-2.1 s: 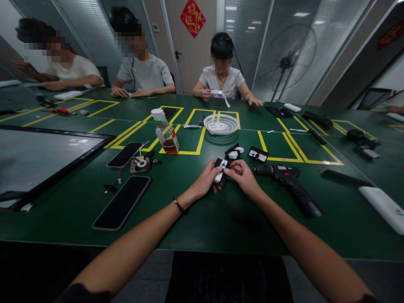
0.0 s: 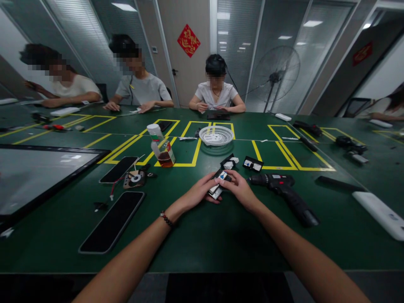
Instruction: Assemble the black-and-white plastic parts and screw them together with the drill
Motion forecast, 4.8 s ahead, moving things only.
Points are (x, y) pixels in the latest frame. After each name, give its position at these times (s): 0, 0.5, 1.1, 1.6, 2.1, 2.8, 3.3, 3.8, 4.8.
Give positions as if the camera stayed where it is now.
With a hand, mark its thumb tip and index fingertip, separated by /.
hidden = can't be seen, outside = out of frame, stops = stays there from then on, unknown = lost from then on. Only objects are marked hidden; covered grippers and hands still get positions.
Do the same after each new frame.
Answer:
black-and-white plastic part: (218, 184) (205, 167) (205, 161) (202, 162) (199, 163) (199, 163) (199, 163) (199, 163) hidden
black-and-white plastic part: (252, 164) (252, 164) (252, 164) (251, 162) (230, 182) (220, 196) (216, 182) (206, 170) (202, 168)
black cordless drill: (283, 189) (283, 189) (283, 189) (283, 189) (283, 189) (283, 189) (284, 189) (284, 169) (263, 183)
left hand: (218, 179)/(222, 175) (210, 167)/(205, 161) (207, 160)/(200, 149) (202, 169)/(198, 154) (215, 183)/(217, 169) (221, 200)/(226, 195) (214, 180)/(220, 180) (199, 169)/(210, 171) (205, 169)/(205, 166)
right hand: (222, 183)/(222, 172) (225, 181)/(226, 170) (231, 175)/(230, 165) (248, 165)/(252, 157) (231, 189)/(227, 172) (225, 201)/(221, 177) (285, 197)/(290, 196) (279, 182)/(275, 174) (264, 189)/(255, 191)

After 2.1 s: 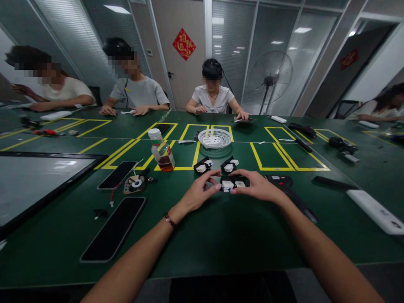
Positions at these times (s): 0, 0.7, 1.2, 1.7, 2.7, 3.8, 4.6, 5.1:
black-and-white plastic part: (234, 184) (225, 199) (219, 185) (208, 174) (205, 172) stops
black cordless drill: (285, 187) (285, 187) (285, 191) (286, 172) (267, 185) (266, 187) stops
left hand: (220, 186)/(221, 172) (226, 202)/(230, 197) (219, 183)/(223, 182) (204, 173)/(214, 174) (209, 172)/(208, 169) (211, 177)/(201, 165) stops
right hand: (236, 191)/(231, 176) (231, 204)/(225, 180) (287, 198)/(290, 197) (281, 184)/(277, 176) (268, 191)/(259, 193) (263, 191)/(258, 193) stops

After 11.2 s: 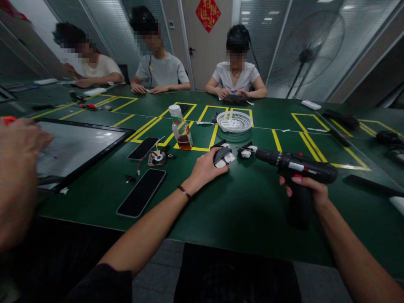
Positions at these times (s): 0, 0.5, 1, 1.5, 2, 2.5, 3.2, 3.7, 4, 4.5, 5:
black-and-white plastic part: (224, 157) (231, 169) (231, 165) (234, 161) (234, 159) (237, 161) (238, 165) stops
black cordless drill: (300, 175) (323, 166) (313, 171) stops
left hand: (227, 168)/(223, 150) (231, 182)/(233, 158) (226, 177)/(235, 155) (237, 174)/(233, 152) (234, 172)/(232, 150) (238, 170)/(236, 162) (243, 175)/(236, 163) (243, 178)/(236, 162) stops
right hand: (294, 178)/(285, 170) (316, 165)/(310, 163) (310, 170)/(317, 179) (259, 172)/(258, 165) (244, 170)/(240, 172) (248, 169)/(246, 168) (248, 169)/(247, 168) (248, 169)/(248, 168) (248, 170)/(248, 168) (247, 171)/(250, 167) (246, 171)/(247, 170)

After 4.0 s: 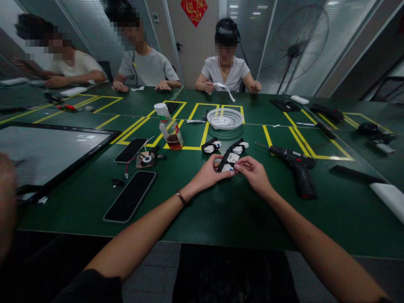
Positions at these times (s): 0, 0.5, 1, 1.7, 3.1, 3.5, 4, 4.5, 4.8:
black-and-white plastic part: (229, 162) (229, 162) (228, 163) (228, 161) (229, 162) (230, 163) (224, 159) stops
left hand: (233, 174)/(226, 159) (232, 174)/(226, 159) (233, 177)/(226, 157) (232, 175)/(224, 153) (232, 170)/(229, 157) (233, 170)/(232, 158) (226, 163)/(226, 158) (222, 159)/(223, 158) (222, 159)/(224, 157)
right hand: (237, 166)/(238, 164) (237, 167)/(240, 163) (236, 168)/(237, 167) (237, 167)/(235, 173) (237, 168)/(240, 167) (237, 170)/(240, 168) (235, 170)/(234, 169) (233, 178)/(231, 181) (236, 179)/(235, 177)

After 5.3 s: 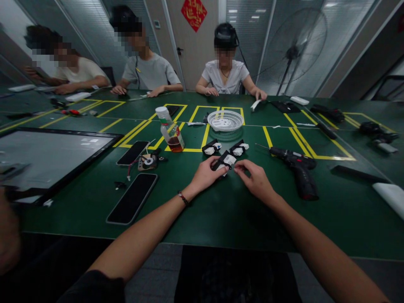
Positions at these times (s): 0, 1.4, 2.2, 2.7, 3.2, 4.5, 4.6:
black-and-white plastic part: (225, 162) (226, 167) (232, 169) (232, 168) (226, 165) (215, 153) (213, 153)
black cordless drill: (299, 166) (299, 166) (299, 166) (299, 166) (301, 166) (278, 171) (278, 170)
left hand: (228, 169)/(224, 160) (231, 176)/(229, 164) (233, 177)/(232, 163) (234, 175)/(233, 166) (228, 166)/(228, 163) (218, 158)/(212, 150) (218, 157)/(212, 151)
right hand: (238, 170)/(234, 170) (236, 172)/(230, 173) (235, 172)/(238, 163) (236, 169)/(238, 162) (303, 170)/(311, 178) (274, 176)/(263, 182) (276, 177)/(265, 183)

